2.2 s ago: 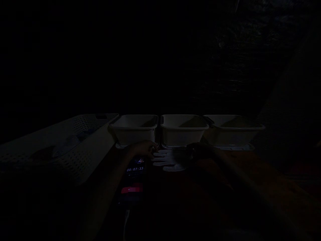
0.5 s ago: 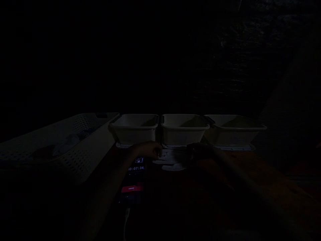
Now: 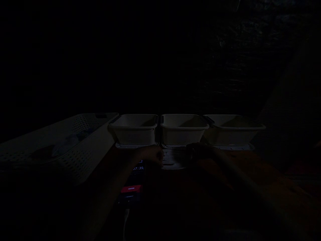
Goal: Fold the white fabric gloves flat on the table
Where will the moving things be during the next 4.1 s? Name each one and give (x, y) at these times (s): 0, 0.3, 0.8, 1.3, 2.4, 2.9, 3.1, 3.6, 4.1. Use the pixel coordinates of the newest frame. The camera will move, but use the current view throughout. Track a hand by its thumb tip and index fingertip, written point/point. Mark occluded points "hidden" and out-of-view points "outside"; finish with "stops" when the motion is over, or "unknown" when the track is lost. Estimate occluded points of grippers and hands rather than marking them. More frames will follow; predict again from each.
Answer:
white fabric glove: (175, 158) (174, 157) (174, 157) (171, 159) (167, 162) (166, 160) (166, 162) stops
left hand: (162, 167)/(160, 163) (161, 167)/(160, 163) (158, 164)/(159, 158) (161, 162)/(165, 153) (163, 160)/(165, 157) (161, 162)/(163, 158) stops
right hand: (191, 159)/(188, 155) (193, 160)/(188, 155) (191, 161)/(187, 155) (180, 158)/(176, 155) unknown

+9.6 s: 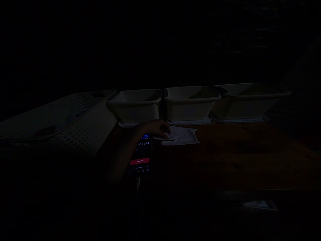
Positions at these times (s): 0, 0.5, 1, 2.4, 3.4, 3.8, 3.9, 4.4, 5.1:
white fabric glove: (180, 136) (179, 136) (178, 136) (175, 136) (175, 116) (176, 129) (176, 131) (175, 125) (177, 134)
left hand: (168, 139)/(170, 134) (168, 139)/(169, 134) (167, 138)/(170, 134) (153, 128)/(160, 130) (158, 115)/(158, 110) (161, 126)/(163, 123) (161, 127)/(163, 124) (160, 116)/(161, 115) (163, 125)/(164, 123)

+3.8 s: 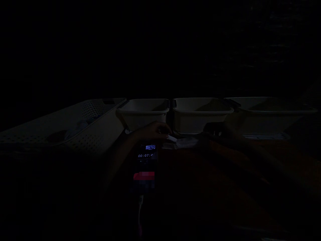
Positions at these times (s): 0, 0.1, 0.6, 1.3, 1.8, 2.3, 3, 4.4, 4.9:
white fabric glove: (185, 142) (184, 143) (183, 137) (185, 147) (180, 147) (179, 147) (179, 147) (185, 145) (185, 145)
left hand: (169, 138)/(171, 134) (168, 138)/(171, 135) (168, 127)/(169, 126) (170, 136)/(171, 134) (166, 144)/(170, 142) (169, 148)/(173, 145) (164, 146)/(169, 142) (163, 147)/(163, 145) (163, 147)/(164, 144)
right hand: (205, 135)/(205, 136) (205, 139)/(206, 141) (201, 130)/(198, 132) (204, 139)/(201, 133) (188, 154)/(180, 144) (188, 154)/(181, 144) (188, 154)/(181, 145) (210, 150)/(204, 144) unknown

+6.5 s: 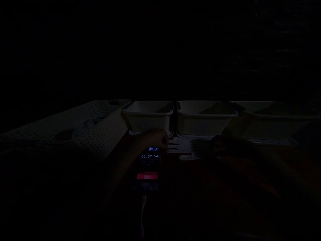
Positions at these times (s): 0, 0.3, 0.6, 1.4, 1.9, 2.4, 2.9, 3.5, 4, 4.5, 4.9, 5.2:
white fabric glove: (190, 147) (190, 147) (190, 147) (190, 147) (190, 147) (190, 147) (190, 147) (191, 147) (190, 148) (184, 151) (182, 151) (180, 154)
left hand: (169, 150)/(167, 146) (170, 151)/(166, 146) (170, 150)/(167, 146) (170, 151)/(166, 146) (170, 151)/(164, 146) (168, 149)/(165, 146) (168, 148)/(165, 145) (168, 149)/(165, 146) (172, 148)/(172, 146) (178, 150)/(186, 148) (174, 145)/(180, 142) (175, 152)/(182, 143)

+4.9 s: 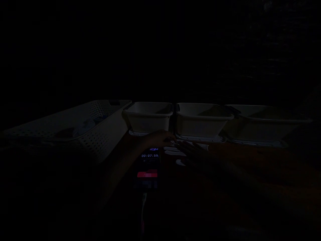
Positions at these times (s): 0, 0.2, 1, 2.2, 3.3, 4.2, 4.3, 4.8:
left hand: (173, 145)/(179, 142) (174, 151)/(181, 143) (170, 142)/(174, 143) (175, 154)/(179, 141) (168, 155)/(175, 140) (169, 156)/(176, 141) (171, 151)/(176, 140) (169, 144)/(175, 143)
right hand: (184, 162)/(177, 146) (184, 160)/(176, 144) (184, 159)/(179, 146) (183, 155)/(179, 145) (187, 160)/(181, 149) (187, 157)/(181, 145) (186, 155)/(182, 147) (189, 153)/(190, 155)

